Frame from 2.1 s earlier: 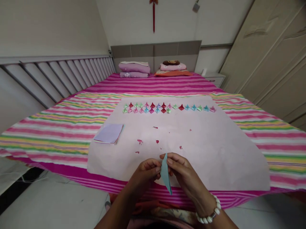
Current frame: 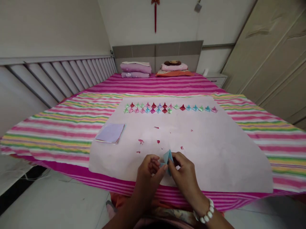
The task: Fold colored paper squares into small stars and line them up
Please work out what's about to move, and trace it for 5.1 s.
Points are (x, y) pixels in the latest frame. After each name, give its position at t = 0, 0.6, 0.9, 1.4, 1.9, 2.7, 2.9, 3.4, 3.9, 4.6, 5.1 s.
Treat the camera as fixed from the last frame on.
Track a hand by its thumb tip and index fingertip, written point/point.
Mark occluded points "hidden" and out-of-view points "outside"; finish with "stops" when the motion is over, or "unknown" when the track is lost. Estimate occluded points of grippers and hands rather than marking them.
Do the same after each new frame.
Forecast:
light blue origami paper: (167, 160) (163, 165) (164, 163) (165, 162) (164, 168) (167, 160) (169, 163) (170, 158) (169, 160) (167, 162) (165, 165)
left hand: (165, 165)/(160, 160) (161, 164)/(164, 157) (158, 162)/(162, 159) (164, 164)/(157, 151) (164, 159)/(165, 162) (162, 158)/(161, 164) (165, 164)/(162, 171) (165, 163)/(160, 158) (163, 163)/(160, 158) (166, 164)/(163, 164) (161, 162)/(165, 163)
right hand: (169, 159)/(165, 161) (168, 162)/(161, 157) (171, 161)/(165, 159) (165, 160)/(169, 146) (165, 161)/(166, 161) (170, 154)/(172, 158) (170, 155)/(173, 160) (169, 160)/(171, 164) (168, 163)/(172, 151) (167, 164)/(169, 162) (168, 163)/(164, 158)

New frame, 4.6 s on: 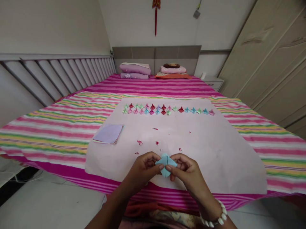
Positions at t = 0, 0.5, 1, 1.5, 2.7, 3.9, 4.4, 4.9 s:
light blue origami paper: (166, 163) (164, 166) (162, 169) (162, 167) stops
left hand: (165, 166)/(162, 165) (160, 163)/(164, 165) (161, 174)/(166, 172) (161, 164)/(160, 171) (162, 168)/(163, 169) (161, 165)/(159, 170) (162, 165)/(159, 151) (159, 161)/(157, 171)
right hand: (166, 166)/(168, 163) (167, 164)/(163, 159) (166, 164)/(161, 160) (163, 167)/(160, 163) (162, 165)/(164, 168) (169, 169)/(164, 171) (163, 164)/(164, 152) (165, 164)/(166, 146)

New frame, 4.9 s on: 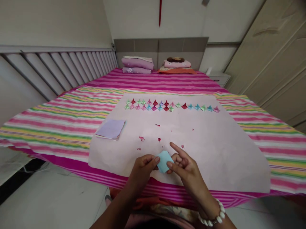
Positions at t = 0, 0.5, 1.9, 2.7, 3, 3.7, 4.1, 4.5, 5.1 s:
light blue origami paper: (164, 162) (166, 160) (165, 163) (164, 154) (165, 148) (167, 153) (165, 153) (165, 155) (167, 152)
left hand: (161, 157)/(159, 167) (164, 164)/(165, 163) (166, 163)/(166, 167) (162, 145)/(161, 153) (168, 148)/(166, 149) (164, 150)/(164, 146) (163, 148)/(164, 147) (164, 150)/(166, 150) (169, 161)/(165, 142)
right hand: (168, 160)/(169, 142) (170, 162)/(172, 158) (170, 162)/(169, 166) (170, 151)/(173, 155) (171, 147)/(172, 151) (170, 148)/(171, 154) (169, 149)/(170, 153) (168, 153)/(168, 153) (169, 152)/(169, 153)

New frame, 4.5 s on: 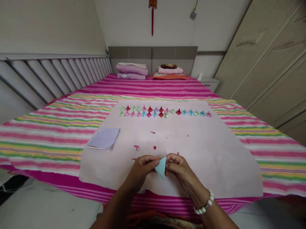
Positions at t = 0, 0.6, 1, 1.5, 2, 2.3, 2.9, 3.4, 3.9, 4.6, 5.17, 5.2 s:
light blue origami paper: (161, 167) (163, 163) (161, 164) (160, 163) (161, 165) (161, 167) (160, 164) (160, 163) (161, 165) (164, 161) (162, 164) (162, 165)
left hand: (160, 161)/(162, 161) (165, 172)/(161, 153) (159, 167)/(164, 156) (159, 163)/(159, 155) (160, 159)/(166, 161) (162, 160)/(166, 160) (156, 160)/(159, 161) (158, 161)/(158, 169) (158, 160)/(159, 167) (163, 164)/(161, 160) (162, 167)/(157, 163) (162, 167)/(157, 164)
right hand: (164, 165)/(164, 164) (165, 163)/(165, 164) (164, 163)/(162, 165) (167, 166)/(160, 163) (168, 166)/(160, 166) (166, 164)/(166, 157) (160, 163)/(160, 167) (163, 160)/(164, 166) (163, 158)/(163, 164) (164, 164)/(166, 156) (162, 167)/(163, 161) (162, 167)/(163, 162)

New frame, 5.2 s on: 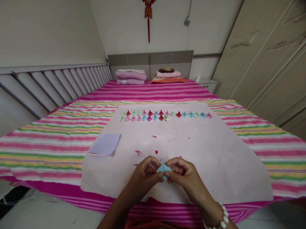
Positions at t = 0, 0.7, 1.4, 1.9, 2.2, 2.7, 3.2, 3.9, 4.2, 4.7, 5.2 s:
light blue origami paper: (164, 170) (163, 172) (165, 174) (164, 177) (162, 175) (162, 175) (162, 165) (168, 173) (165, 170) (165, 175) (167, 179)
left hand: (164, 172)/(159, 169) (166, 174)/(165, 173) (163, 173)/(164, 174) (166, 180)/(161, 178) (165, 177)/(160, 177) (163, 175)/(157, 169) (166, 170)/(164, 169) (165, 174)/(165, 177) (166, 173)/(163, 175) (166, 175)/(164, 173) (165, 177)/(166, 180)
right hand: (164, 172)/(165, 167) (163, 173)/(167, 172) (168, 176)/(170, 176) (165, 180)/(168, 177) (165, 184)/(167, 177) (165, 176)/(167, 168) (166, 167)/(168, 153) (168, 176)/(169, 175) (163, 176)/(166, 169) (165, 175)/(167, 173) (171, 180)/(173, 184)

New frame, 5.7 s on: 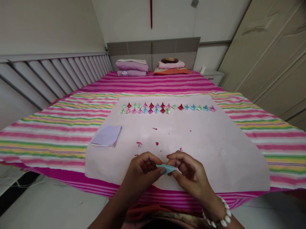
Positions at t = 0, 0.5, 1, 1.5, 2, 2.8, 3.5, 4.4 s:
light blue origami paper: (167, 168) (167, 166) (167, 163) (165, 165) (165, 164) (162, 155) (164, 149) (160, 148)
left hand: (166, 169)/(160, 166) (165, 169)/(159, 164) (164, 164)/(163, 168) (166, 160)/(161, 167) (165, 158)/(159, 169) (161, 147)/(154, 159) (162, 150)/(164, 150) (159, 145)/(161, 147)
right hand: (170, 171)/(168, 159) (167, 168)/(167, 168) (165, 165)/(166, 165) (166, 159)/(166, 164) (166, 157)/(172, 165) (167, 150)/(164, 151) (166, 146)/(165, 148) (163, 144)/(161, 147)

